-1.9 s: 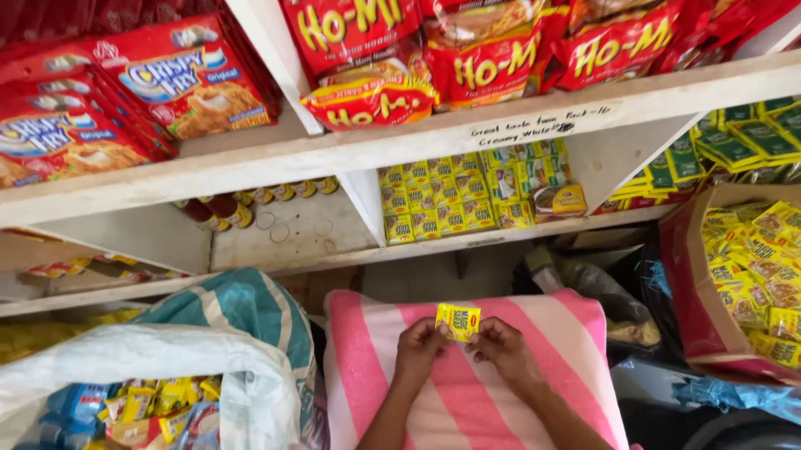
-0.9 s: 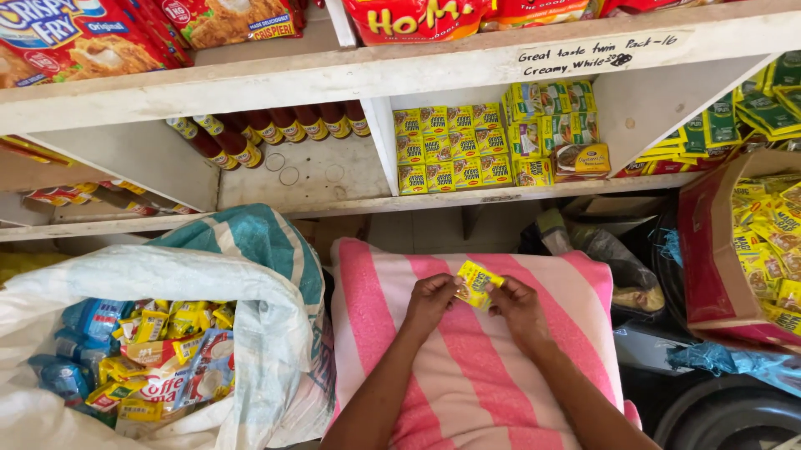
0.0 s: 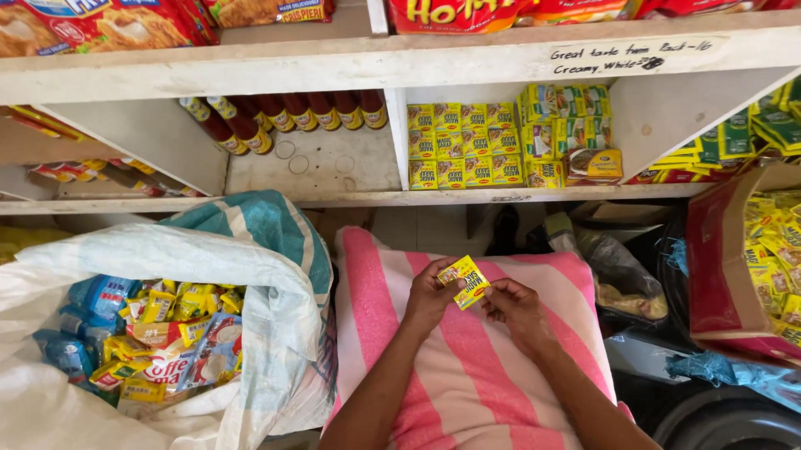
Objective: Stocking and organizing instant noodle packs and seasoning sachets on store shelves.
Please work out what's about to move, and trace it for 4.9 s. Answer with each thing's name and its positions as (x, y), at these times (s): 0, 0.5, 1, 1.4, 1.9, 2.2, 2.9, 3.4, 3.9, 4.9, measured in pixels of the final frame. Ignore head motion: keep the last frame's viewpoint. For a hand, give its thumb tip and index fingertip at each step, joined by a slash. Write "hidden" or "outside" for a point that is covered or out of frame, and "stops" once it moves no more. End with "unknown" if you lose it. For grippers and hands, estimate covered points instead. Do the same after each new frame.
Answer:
yellow Magic Sarap sachet: (464, 283) (465, 280) (468, 249) (462, 146) hidden hidden hidden hidden hidden hidden
left hand: (464, 281)/(461, 263) (456, 277)/(457, 270) (444, 255)/(449, 253) (441, 263)/(444, 266) (444, 265)/(448, 269) (443, 263)/(449, 267) (444, 264)/(449, 268) (443, 266)/(446, 267) (503, 319)/(507, 304) outside/(623, 448)
right hand: (490, 291)/(486, 291) (488, 289)/(485, 288) (490, 257)/(487, 257) (474, 154)/(476, 154) (467, 153)/(468, 156) (469, 154)/(469, 160) (455, 157)/(464, 149) (590, 164)/(589, 155) (791, 274)/(782, 258) (704, 260)/(703, 246)

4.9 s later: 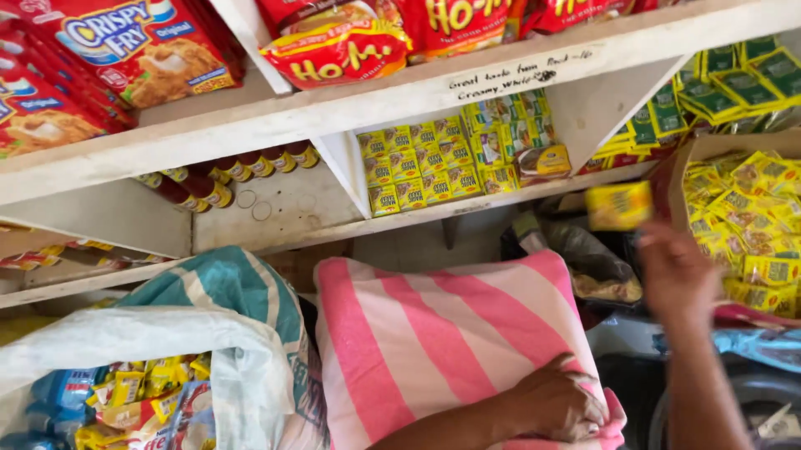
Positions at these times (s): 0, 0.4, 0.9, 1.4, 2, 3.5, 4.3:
yellow Magic Sarap sachet: (619, 206) (529, 247) (494, 311) (346, 347) (331, 340) (451, 288) (447, 301)
pink striped pillow: (461, 356) (459, 359) (437, 358) (444, 366) (471, 336) (454, 356) (454, 356)
left hand: outside/(607, 444) outside/(594, 406) (481, 326)/(444, 285) (347, 364)/(341, 356) (333, 354)/(336, 347) (442, 294)/(444, 296) (440, 295)/(440, 288)
right hand: (645, 248)/(641, 235) (555, 277)/(547, 264) (540, 311)/(531, 306) (517, 272)/(531, 257) (566, 271)/(571, 268) (458, 296)/(454, 297) (461, 296)/(458, 292)

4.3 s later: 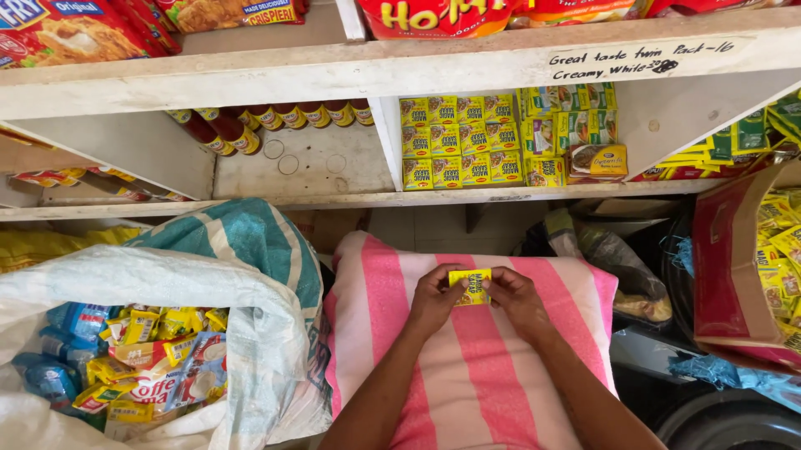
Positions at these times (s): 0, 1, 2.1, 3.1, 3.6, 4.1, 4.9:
yellow Magic Sarap sachet: (469, 286) (462, 280) (470, 162) hidden hidden hidden hidden
left hand: (464, 279)/(464, 272) (452, 268)/(443, 252) (444, 260)/(448, 264) (435, 277)/(438, 275) (435, 278)/(438, 279) (438, 278)/(441, 280) (460, 294)/(462, 296)
right hand: (485, 283)/(482, 279) (482, 281)/(478, 278) (453, 176)/(457, 181) (800, 238)/outside (731, 255)/(727, 233) (799, 246)/(800, 226) (485, 301)/(489, 288)

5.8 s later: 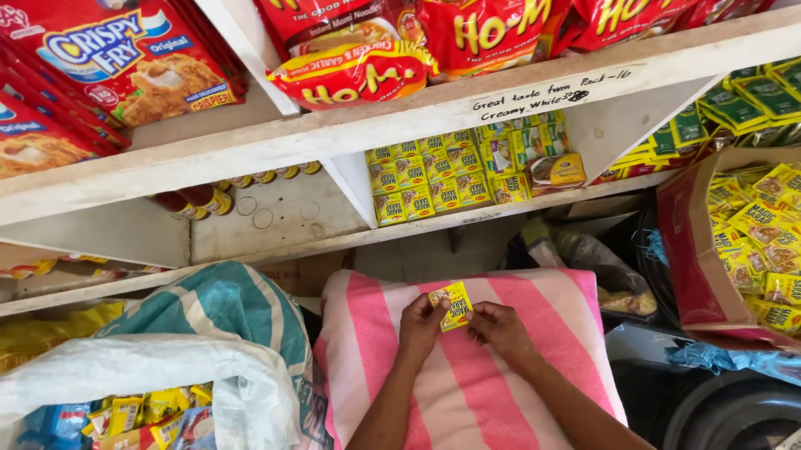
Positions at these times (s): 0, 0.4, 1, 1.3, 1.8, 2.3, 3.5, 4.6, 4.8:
yellow Magic Sarap sachet: (452, 305) (454, 298) (455, 295) (454, 297) (451, 295) (446, 287) (441, 288) hidden hidden
left hand: (447, 302)/(448, 307) (447, 300)/(448, 304) (454, 303)/(451, 305) (453, 305)/(451, 307) (450, 303)/(449, 305) (446, 295)/(445, 298) (442, 296)/(441, 295) (440, 280)/(439, 279) (440, 280)/(440, 279)
right hand: (469, 314)/(465, 318) (470, 309)/(466, 309) (472, 307)/(469, 306) (473, 307)/(471, 304) (480, 263)/(479, 254) (455, 191)/(438, 166) (465, 296)/(464, 294) (450, 140)/(450, 142) (448, 142)/(449, 145)

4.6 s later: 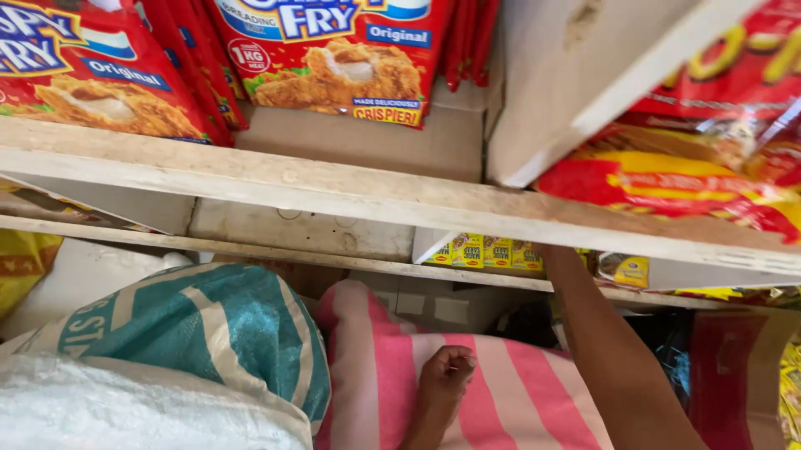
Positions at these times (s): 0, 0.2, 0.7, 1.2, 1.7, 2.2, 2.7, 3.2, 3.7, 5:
yellow Magic Sarap sachet: hidden hidden hidden hidden hidden hidden hidden hidden (603, 391) (481, 401)
left hand: (472, 360)/(470, 356) (472, 360)/(471, 357) (476, 362)/(474, 360) (476, 367)/(474, 363) (451, 379)/(453, 377) (444, 380)/(443, 379) (454, 382)/(451, 381) (450, 379)/(449, 379) (467, 383)/(468, 382) (470, 395)/(466, 403)
right hand: (522, 207)/(521, 209) (516, 206)/(515, 209) (523, 211)/(521, 217) (548, 259)/(541, 268) outside (741, 422)/(743, 396) outside/(758, 419) (755, 427)/(758, 428) (620, 423)/(620, 418) (493, 410)/(488, 415)

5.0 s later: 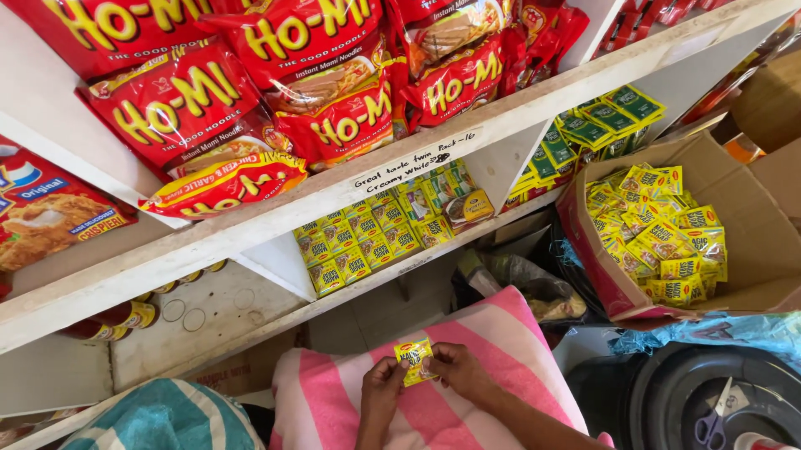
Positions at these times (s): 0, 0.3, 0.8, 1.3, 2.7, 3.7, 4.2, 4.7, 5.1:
yellow Magic Sarap sachet: (416, 361) (416, 362) (415, 363) (416, 366) (410, 365) (411, 334) (368, 218) hidden hidden
left hand: (405, 362)/(408, 370) (405, 363)/(405, 369) (404, 362)/(404, 366) (404, 362)/(402, 367) (400, 360)/(401, 363) (406, 346)/(407, 347) (395, 340)/(395, 339) stops
right hand: (425, 362)/(428, 368) (426, 361)/(428, 366) (425, 363)/(427, 368) (424, 359)/(425, 366) (423, 359)/(423, 359) (432, 338)/(432, 338) (385, 220)/(384, 220) (375, 218)/(381, 226) (381, 221)/(383, 214)

